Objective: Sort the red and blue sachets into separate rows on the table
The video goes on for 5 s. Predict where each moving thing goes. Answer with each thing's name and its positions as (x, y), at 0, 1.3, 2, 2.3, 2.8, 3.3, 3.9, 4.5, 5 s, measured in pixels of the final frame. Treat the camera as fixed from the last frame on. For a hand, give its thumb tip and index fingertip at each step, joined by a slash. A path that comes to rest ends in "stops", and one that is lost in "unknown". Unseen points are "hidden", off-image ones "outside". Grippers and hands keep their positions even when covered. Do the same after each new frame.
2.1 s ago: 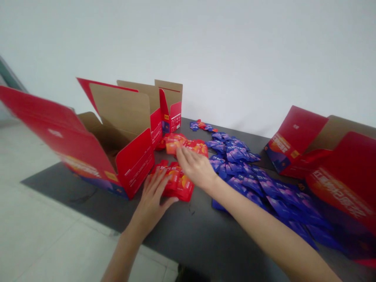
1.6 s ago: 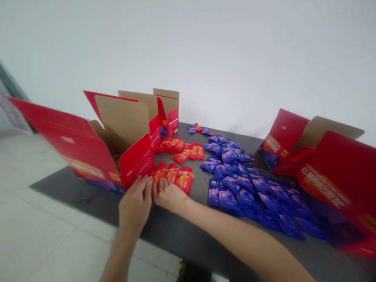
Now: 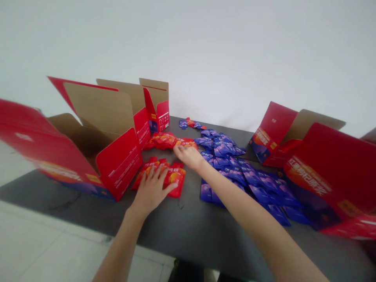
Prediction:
red sachet: (179, 146) (194, 185) stops
red sachet: hidden (187, 150) (185, 146) (189, 161) (186, 179) stops
red sachet: hidden hidden hidden (192, 148) (192, 148) (192, 148) (190, 146) (174, 170) (177, 178)
left hand: (174, 183)/(167, 168) (174, 184)/(167, 169) (173, 185)/(167, 168) (173, 185)/(167, 168) (168, 183)/(168, 171) (174, 186)/(167, 168) (167, 181)/(168, 169) stops
right hand: (181, 153)/(177, 150) (193, 165)/(191, 161) (190, 152)/(185, 151) (196, 172)/(190, 164) (179, 195)/(177, 187) (189, 163)/(187, 160) (193, 153)/(190, 151) (180, 175)/(176, 166) (170, 199)/(167, 189)

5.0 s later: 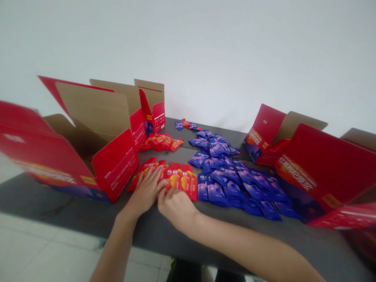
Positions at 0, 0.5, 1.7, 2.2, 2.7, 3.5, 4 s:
red sachet: (176, 144) (176, 144) (161, 140) (156, 174) (159, 172) (159, 177) (159, 177)
red sachet: hidden hidden hidden (177, 143) (177, 143) (171, 141) (178, 154)
left hand: (163, 183)/(163, 171) (163, 182)/(163, 171) (166, 183)/(163, 171) (139, 169)/(142, 158) (152, 175)/(152, 166) (157, 179)/(160, 168) (157, 178)/(160, 168)
right hand: (167, 199)/(164, 190) (164, 196)/(167, 186) (163, 141)/(162, 142) (157, 186)/(154, 181) (155, 193)/(152, 189) (169, 143)/(166, 143) (184, 162)/(178, 156)

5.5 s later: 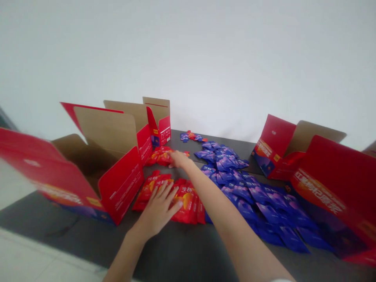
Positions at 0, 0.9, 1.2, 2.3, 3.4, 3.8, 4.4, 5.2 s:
red sachet: (171, 158) (179, 158) (192, 196) (217, 225) (195, 176) (184, 179) (183, 167) (183, 167)
red sachet: hidden hidden hidden hidden hidden hidden (181, 157) (176, 147)
left hand: (179, 204)/(179, 189) (185, 214)/(183, 188) (178, 218)/(176, 193) (175, 200)/(175, 187) (175, 201)/(176, 188) stops
right hand: (172, 165)/(170, 155) (192, 160)/(185, 156) (202, 186)/(190, 179) (209, 254)/(195, 212) (188, 177)/(185, 176) (188, 168)/(187, 170) (179, 163)/(178, 155) (181, 155)/(177, 152)

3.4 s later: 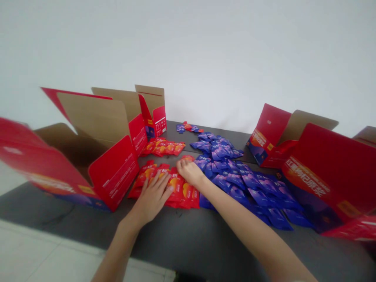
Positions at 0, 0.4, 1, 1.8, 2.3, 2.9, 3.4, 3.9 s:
red sachet: (187, 161) (177, 166) (175, 153) stops
red sachet: hidden hidden (176, 147) (170, 137) (172, 156) (167, 160) stops
right hand: (183, 166)/(180, 165) (183, 157)/(182, 159) (174, 153)/(173, 145) (176, 144)/(172, 141) (175, 165)/(173, 165) (168, 163)/(168, 159) (169, 146)/(171, 138) (170, 147)/(171, 147)

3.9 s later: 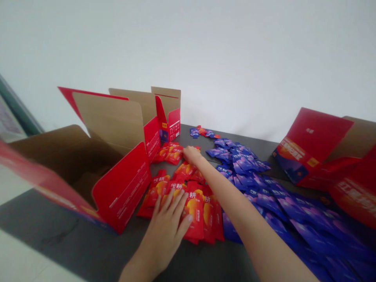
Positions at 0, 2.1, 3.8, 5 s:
red sachet: (193, 150) (267, 143) (223, 174) hidden
red sachet: hidden hidden (177, 155) (168, 152)
left hand: (189, 215)/(189, 196) (202, 176)/(201, 169) (191, 171)/(189, 172) (208, 227)/(220, 212)
right hand: (185, 155)/(186, 155) (219, 146)/(214, 143) (197, 171)/(199, 172) (171, 159)/(170, 157)

